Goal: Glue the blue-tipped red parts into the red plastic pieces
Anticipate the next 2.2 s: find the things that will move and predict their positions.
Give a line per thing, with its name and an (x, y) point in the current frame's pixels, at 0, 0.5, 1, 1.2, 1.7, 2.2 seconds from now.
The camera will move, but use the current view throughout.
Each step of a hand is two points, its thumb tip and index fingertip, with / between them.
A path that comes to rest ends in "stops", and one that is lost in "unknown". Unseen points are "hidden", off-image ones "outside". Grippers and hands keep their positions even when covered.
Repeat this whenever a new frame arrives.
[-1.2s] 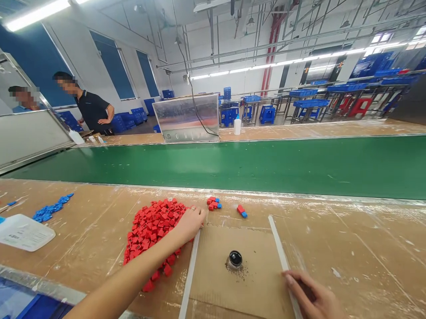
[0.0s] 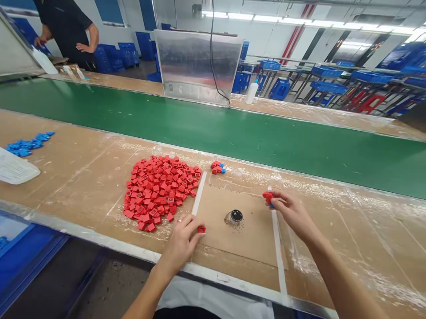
blue-tipped red part: (269, 199) (254, 215) (247, 217) (246, 217) (247, 220) (236, 240)
small red square plastic piece: (202, 229) (221, 232) (224, 241) (225, 240) (222, 238) (225, 243)
left hand: (202, 231)/(205, 229) (225, 237)/(227, 229) (232, 249)/(228, 246) (231, 246)/(230, 242) (227, 245)/(226, 234) (231, 252)/(231, 242)
right hand: (269, 197)/(265, 195) (255, 219)/(252, 210) (249, 221)/(245, 215) (248, 221)/(244, 217) (250, 226)/(246, 219) (240, 245)/(235, 237)

